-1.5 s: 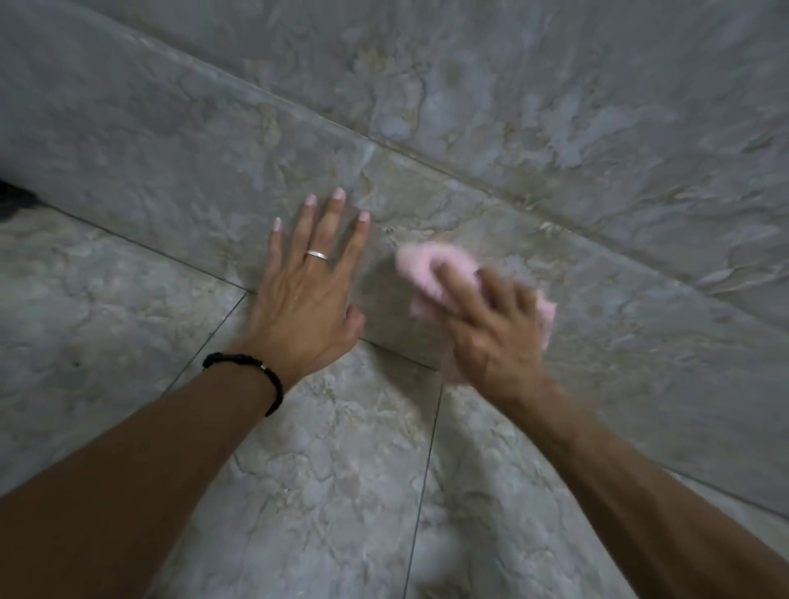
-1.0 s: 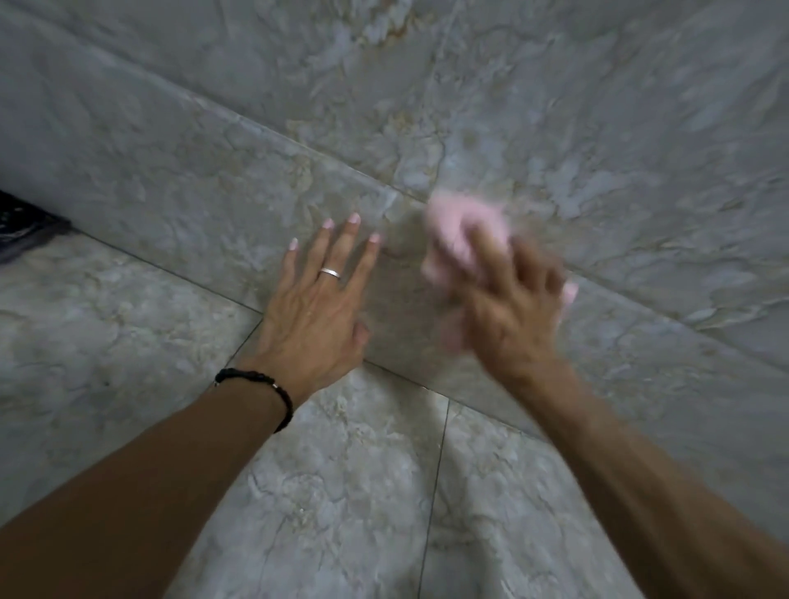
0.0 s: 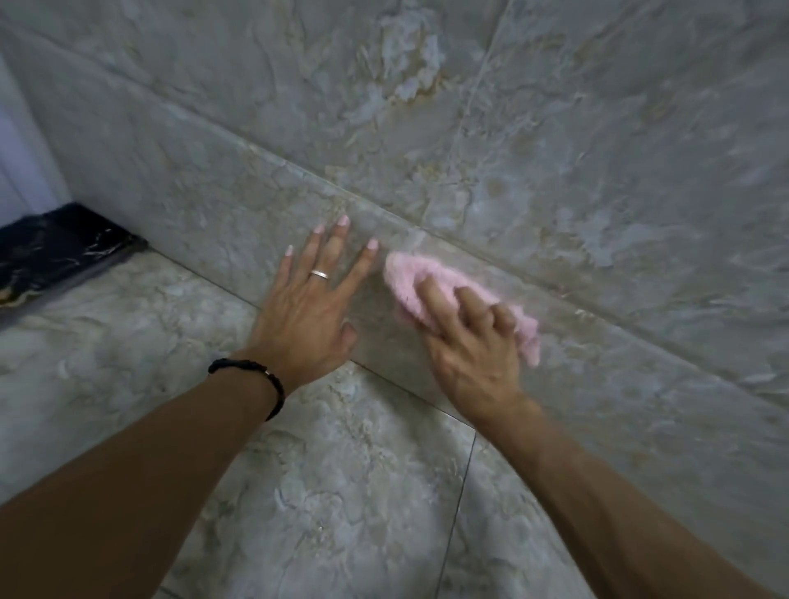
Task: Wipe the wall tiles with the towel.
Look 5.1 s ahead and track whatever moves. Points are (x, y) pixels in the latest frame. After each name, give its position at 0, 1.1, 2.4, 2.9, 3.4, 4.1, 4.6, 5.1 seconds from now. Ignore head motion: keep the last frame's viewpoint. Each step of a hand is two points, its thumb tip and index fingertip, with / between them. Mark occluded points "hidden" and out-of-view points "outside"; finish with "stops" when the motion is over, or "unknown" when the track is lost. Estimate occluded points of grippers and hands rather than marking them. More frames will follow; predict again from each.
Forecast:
pink towel: (456, 300) (406, 363) (349, 313) (348, 254) (305, 228) (304, 301) (272, 255) (252, 159)
left hand: (343, 326)/(367, 238) (297, 316)/(307, 233) (273, 288)/(255, 193) (237, 277)/(236, 187) (233, 270)/(224, 185) (211, 273)/(210, 193) (187, 246)/(173, 156) (186, 245)/(173, 156)
right hand: (428, 316)/(413, 299) (384, 394)/(372, 370) (329, 347)/(316, 323) (331, 276)/(310, 249) (298, 249)/(277, 221) (285, 320)/(273, 305) (256, 280)/(238, 249) (247, 192)/(226, 162)

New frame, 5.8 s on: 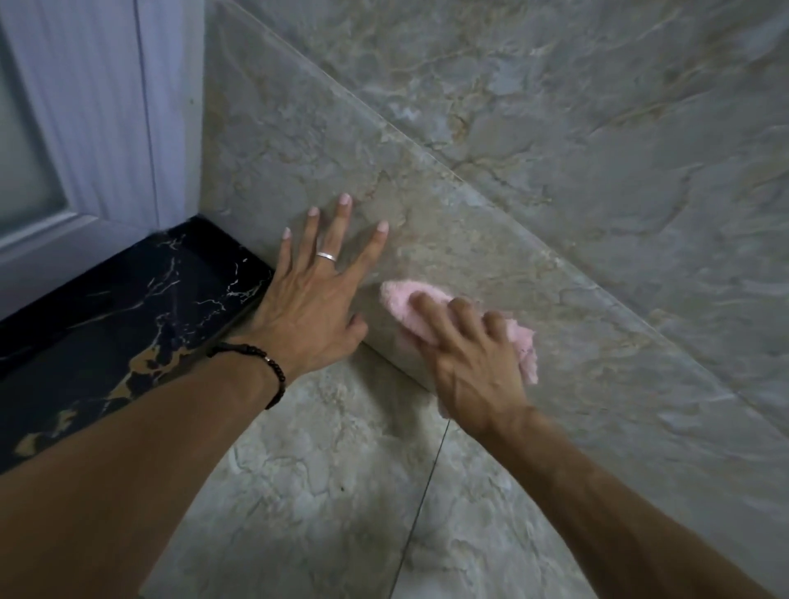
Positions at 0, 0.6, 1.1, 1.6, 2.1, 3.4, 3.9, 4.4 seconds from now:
pink towel: (454, 325) (466, 254) (460, 223) (451, 232) (397, 270) (351, 246) (403, 338) (390, 329)
left hand: (358, 314)/(381, 217) (339, 316)/(353, 219) (342, 305)/(357, 217) (335, 270)/(345, 178) (222, 317)/(231, 256) (206, 320)/(205, 273) stops
right hand: (436, 360)/(409, 322) (441, 287)/(432, 249) (445, 248)/(431, 230) (425, 274)/(398, 231) (370, 297)/(349, 267) (331, 282)/(301, 231) (385, 375)/(342, 338) (377, 362)/(352, 332)

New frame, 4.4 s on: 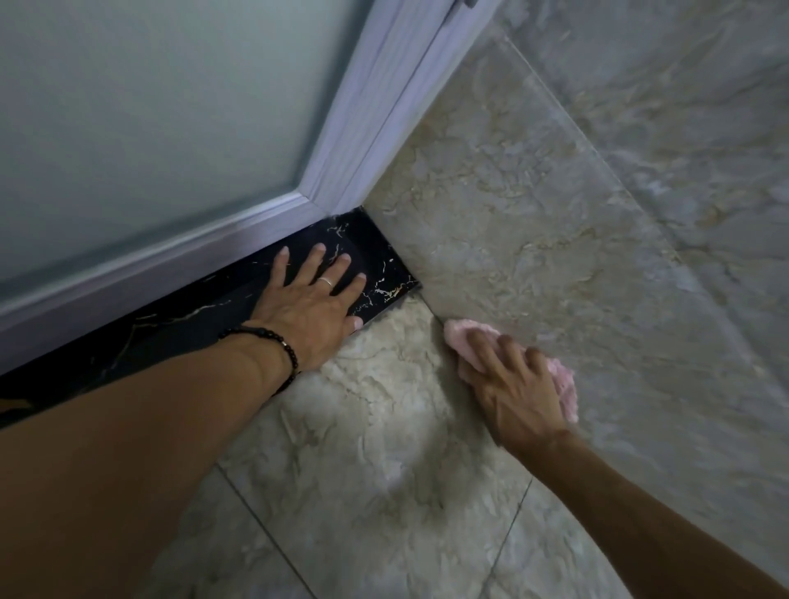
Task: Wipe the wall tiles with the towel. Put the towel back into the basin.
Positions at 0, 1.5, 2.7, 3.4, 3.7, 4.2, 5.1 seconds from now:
pink towel: (508, 364) (466, 193) (418, 231) (471, 280) (458, 290) (493, 361) hidden
left hand: (361, 309)/(363, 266) (361, 311)/(363, 265) (361, 310)/(363, 266) (361, 311)/(363, 267) (363, 313)/(365, 269) (494, 279)/(483, 328) unknown
right hand: (485, 391)/(469, 355) (435, 217)/(411, 175) (378, 251)/(371, 229) (444, 304)/(428, 278) (417, 315)/(409, 286) (475, 413)/(474, 358) unknown

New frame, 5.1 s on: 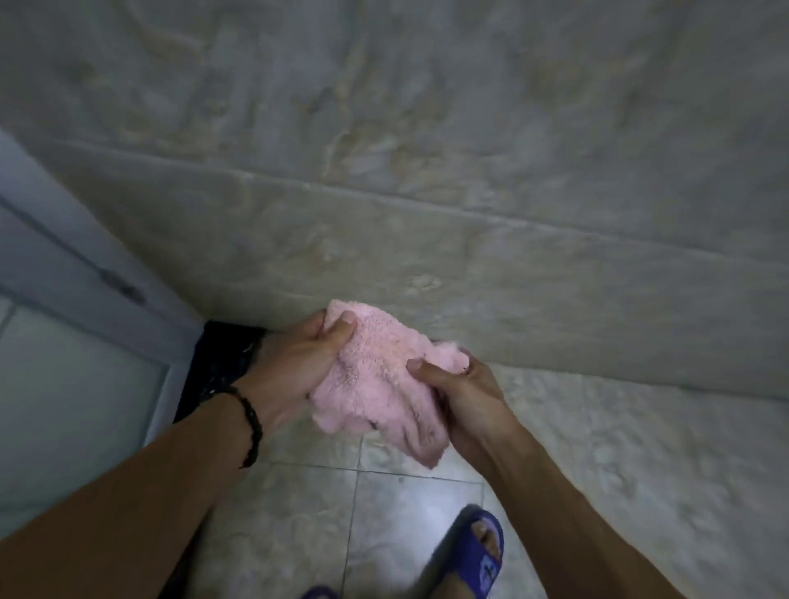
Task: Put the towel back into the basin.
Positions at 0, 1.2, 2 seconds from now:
pink towel: (385, 377) outside hidden
left hand: (355, 310)/(366, 326) outside unknown
right hand: (404, 374)/(412, 362) outside unknown

